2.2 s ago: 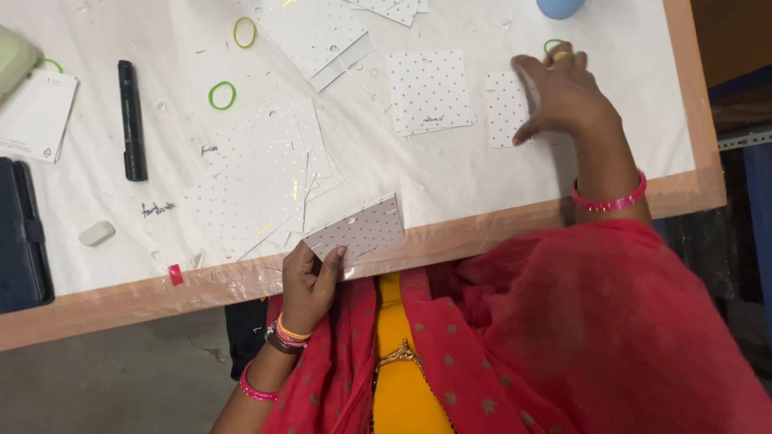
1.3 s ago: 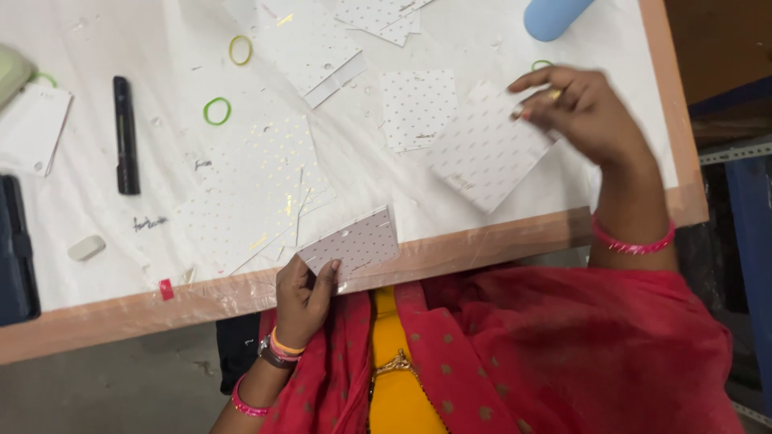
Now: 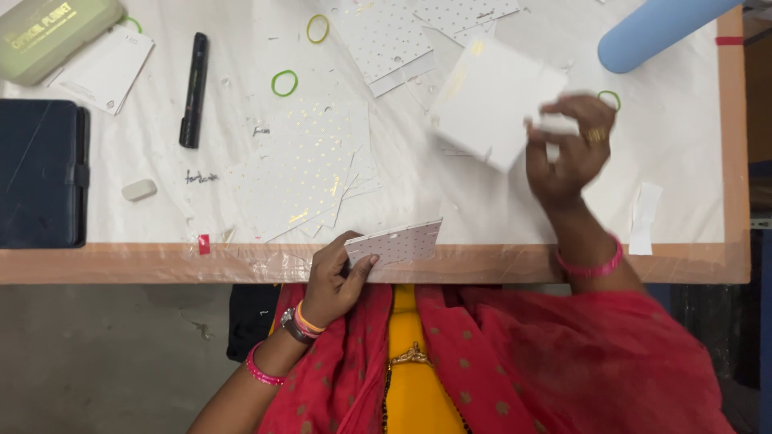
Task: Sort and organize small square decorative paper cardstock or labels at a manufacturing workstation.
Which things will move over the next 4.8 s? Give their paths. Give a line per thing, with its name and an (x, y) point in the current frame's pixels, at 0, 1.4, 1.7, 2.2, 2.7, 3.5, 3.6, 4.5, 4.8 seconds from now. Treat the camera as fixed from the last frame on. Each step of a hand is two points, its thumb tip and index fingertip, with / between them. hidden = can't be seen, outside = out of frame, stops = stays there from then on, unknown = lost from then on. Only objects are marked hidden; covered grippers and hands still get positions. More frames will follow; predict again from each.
stack of dotted cards: (397, 242) (395, 252) (403, 246) (396, 242) (388, 238) (410, 222) (417, 216) (502, 165) (496, 168)
white dotted card: (498, 101) hidden hidden (452, 10) (452, 10) (452, 10) (452, 10) hidden hidden
white dotted card: (483, 112) (483, 112) (468, 119) (471, 113) (490, 115) (398, 230) (403, 225) hidden hidden
loose pile of gold-dotted cards: (302, 169) (302, 169) (302, 169) (302, 169) (302, 169) (302, 169) (302, 169) (259, 144) (231, 152)
left hand: (374, 256)/(371, 250) (373, 262)/(368, 255) (378, 259)/(373, 252) (374, 256)/(372, 248) (369, 249)/(359, 243) (371, 235)/(369, 216) (366, 234)/(352, 200) (376, 186)/(337, 128) (378, 250)/(344, 191)

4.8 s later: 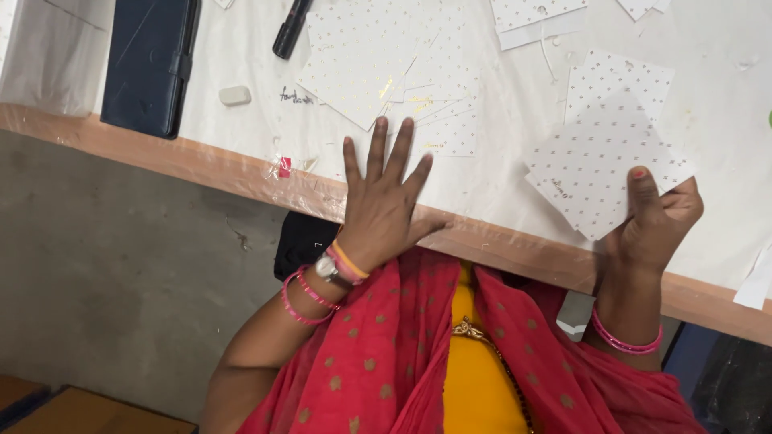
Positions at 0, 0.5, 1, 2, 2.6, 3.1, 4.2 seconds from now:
stack of dotted cards: (606, 165) (465, 189) (504, 146) (450, 234) (493, 178) (545, 223) (562, 253)
yellow rubber band: outside outside outside (465, 160) (487, 185) (551, 223) (604, 237)
left hand: (447, 221)/(428, 151) (431, 195)/(425, 151) outside (456, 123)/(459, 102) (410, 229)/(421, 209) (396, 163)/(398, 147) (357, 106)/(342, 47)
right hand: (640, 168)/(646, 155) (490, 197)/(505, 182) (524, 158)/(546, 124) (478, 214)/(479, 177) (523, 176)/(527, 158) (576, 217)/(583, 192) (439, 143)/(451, 104)

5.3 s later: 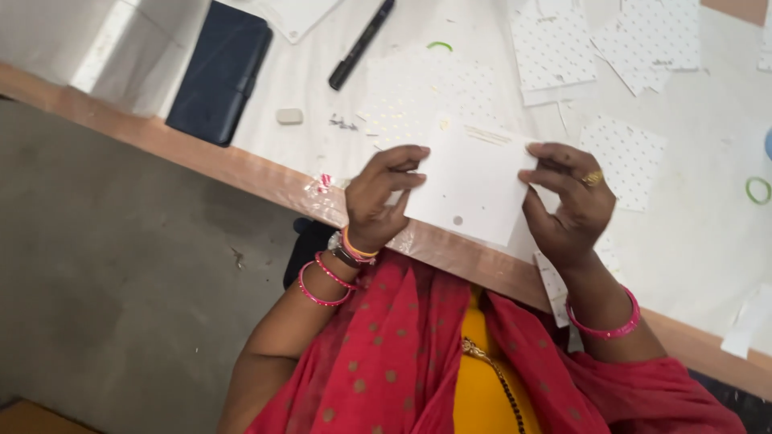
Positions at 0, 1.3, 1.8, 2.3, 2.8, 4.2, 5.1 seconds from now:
white dotted card: (470, 181) (462, 179) (462, 183) (455, 181) (452, 181) (476, 185) (486, 186)
left hand: (415, 177)/(419, 176) (425, 195)/(433, 176) (423, 194)/(433, 178) (422, 191)/(429, 174) (423, 186)/(428, 172) (444, 203)/(446, 200) (441, 187)/(437, 187)
right hand: (528, 181)/(528, 175) (500, 178)/(495, 168) (497, 184)/(498, 174) (493, 186)/(495, 177) (491, 190)/(493, 183) (503, 199)/(498, 181) (519, 178)/(524, 192)

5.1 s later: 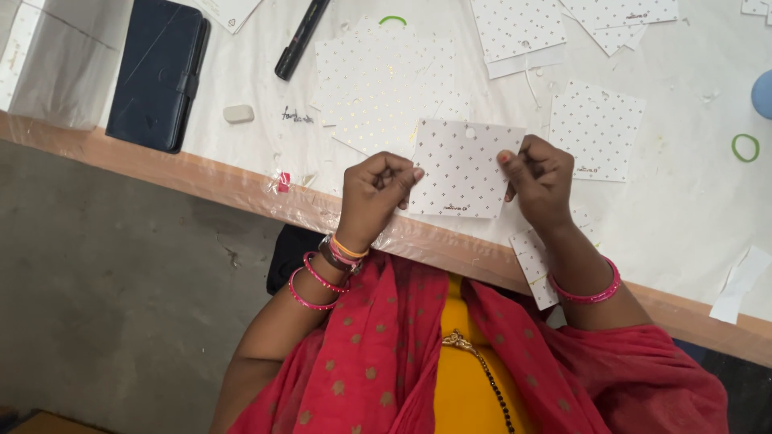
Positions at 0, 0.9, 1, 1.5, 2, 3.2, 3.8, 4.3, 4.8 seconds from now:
white dotted card: (464, 169) (458, 166) (461, 167) (457, 160) (438, 171) (433, 161) (433, 155) (435, 166) (434, 164)
small white eraser: (238, 113) (238, 113) (238, 113) (249, 105) (323, 143) hidden outside (745, 7) hidden
left hand: (417, 175)/(414, 175) (417, 187)/(414, 184) (420, 186)/(416, 183) (253, 119)/(239, 90) (327, 152)/(317, 130) outside outside (710, 21)/outside unknown
right hand: (499, 157)/(505, 171) (495, 163)/(486, 140) (486, 169)/(483, 138) (481, 166)/(489, 135) (463, 171)/(466, 147) (453, 175)/(457, 136) (454, 177)/(461, 131) (453, 173)/(459, 136) (457, 176)/(467, 141)

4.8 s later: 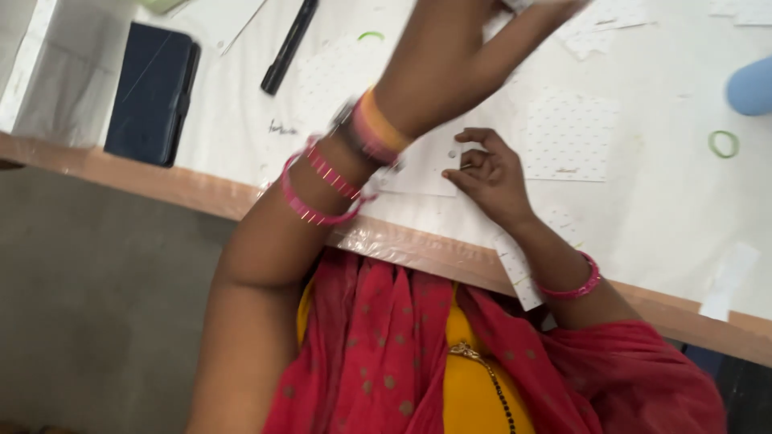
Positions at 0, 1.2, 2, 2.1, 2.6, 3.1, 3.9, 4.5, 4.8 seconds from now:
white dotted card: (422, 163) (426, 135) (423, 141) (423, 143) (427, 140) (465, 144) (355, 100) (410, 138) (407, 138)
small white eraser: hidden hidden (329, 114) (323, 118) (304, 131) stops
right hand: (446, 174)/(454, 138) (429, 209)/(424, 169) (432, 207)/(425, 167) (437, 197)/(440, 148) (442, 184)/(471, 113) (495, 158)/(479, 140) (523, 132)/(527, 108) (533, 149)/(635, 79) (551, 167)/(618, 80)

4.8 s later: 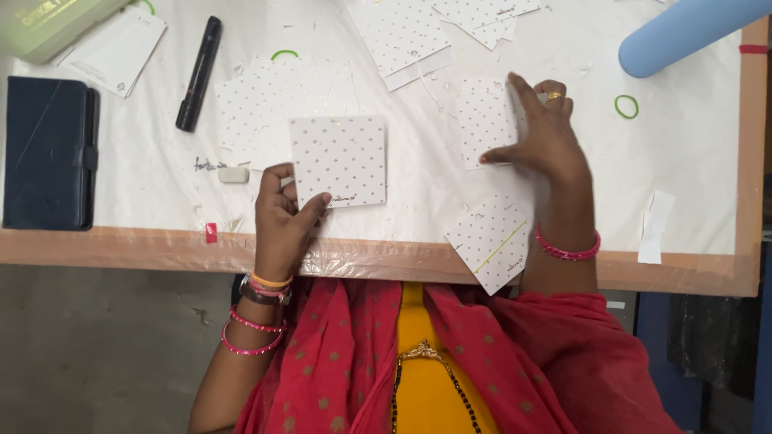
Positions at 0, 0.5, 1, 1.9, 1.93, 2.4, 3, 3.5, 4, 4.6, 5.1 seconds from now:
white dotted card: (339, 162) (344, 162) (337, 158) (416, 218) (417, 215) (329, 159) (320, 156) (374, 220) (410, 243) (462, 176) (488, 133)
white dotted card: (492, 122) (490, 119) (509, 155) (434, 186) (433, 186) hidden hidden hidden hidden hidden hidden
white dotted card: hidden hidden (497, 116) (497, 116) (497, 116) (497, 116) (497, 112) (543, 136) (423, 218) hidden hidden
left hand: (326, 195)/(303, 169) (328, 197)/(306, 163) (318, 191)/(306, 176) (376, 221)/(372, 216) (376, 218)/(370, 215) (308, 192)/(275, 169) (301, 190)/(292, 177) (317, 217)/(324, 215) (355, 227)/(365, 229) (412, 184)/(398, 159) (450, 159)/(441, 105)
right hand: (482, 163)/(523, 74) (489, 164)/(507, 80) (538, 144)/(543, 125) (487, 188)/(489, 191) (483, 191)/(486, 194) (518, 145)/(541, 83) (511, 133)/(530, 70) (567, 161)/(569, 176) (476, 195)/(481, 195) (493, 184)/(514, 159) (495, 145)/(506, 118)

